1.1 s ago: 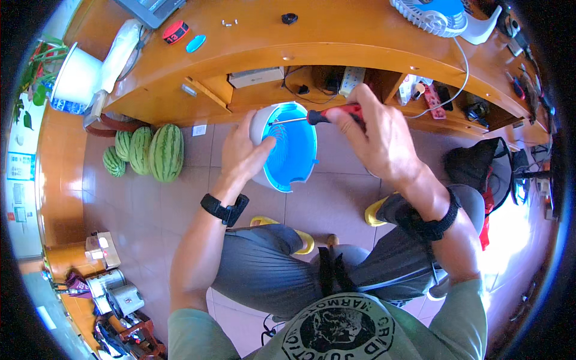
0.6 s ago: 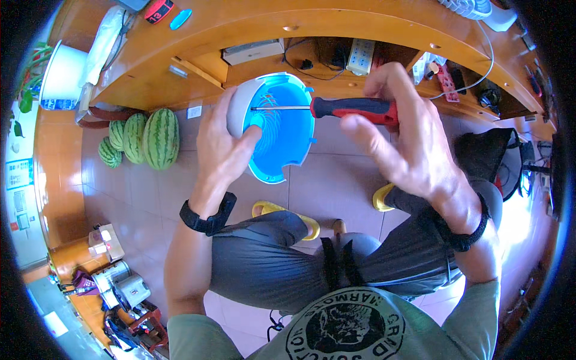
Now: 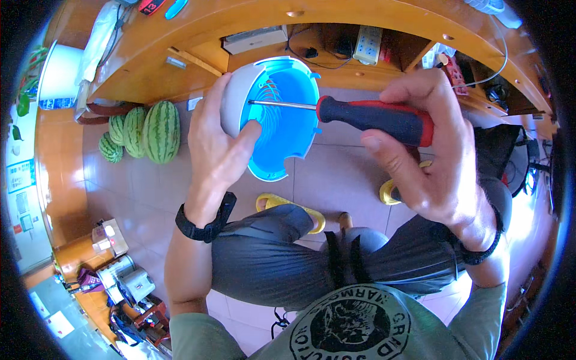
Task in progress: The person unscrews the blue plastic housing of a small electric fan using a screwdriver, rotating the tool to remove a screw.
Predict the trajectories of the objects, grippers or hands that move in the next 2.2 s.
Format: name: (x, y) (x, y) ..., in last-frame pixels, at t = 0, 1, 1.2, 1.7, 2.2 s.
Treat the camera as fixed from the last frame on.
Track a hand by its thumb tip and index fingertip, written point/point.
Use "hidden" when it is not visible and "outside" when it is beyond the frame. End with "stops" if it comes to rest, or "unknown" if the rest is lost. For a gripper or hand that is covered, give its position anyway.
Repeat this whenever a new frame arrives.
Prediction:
blue and white fan housing: (272, 115) (266, 112) (268, 112) (253, 105) (261, 106)
red and black screwdriver: (338, 110) (341, 111) (343, 120) (308, 132) (346, 103)
left hand: (250, 122)/(228, 77) (245, 122)/(220, 73) (247, 121)/(222, 72) (225, 113)/(208, 68) (231, 112)/(215, 73)
right hand: (371, 137)/(393, 96) (377, 132)/(407, 112) (370, 138)/(404, 131) (325, 140)/(337, 157) (348, 121)/(350, 114)

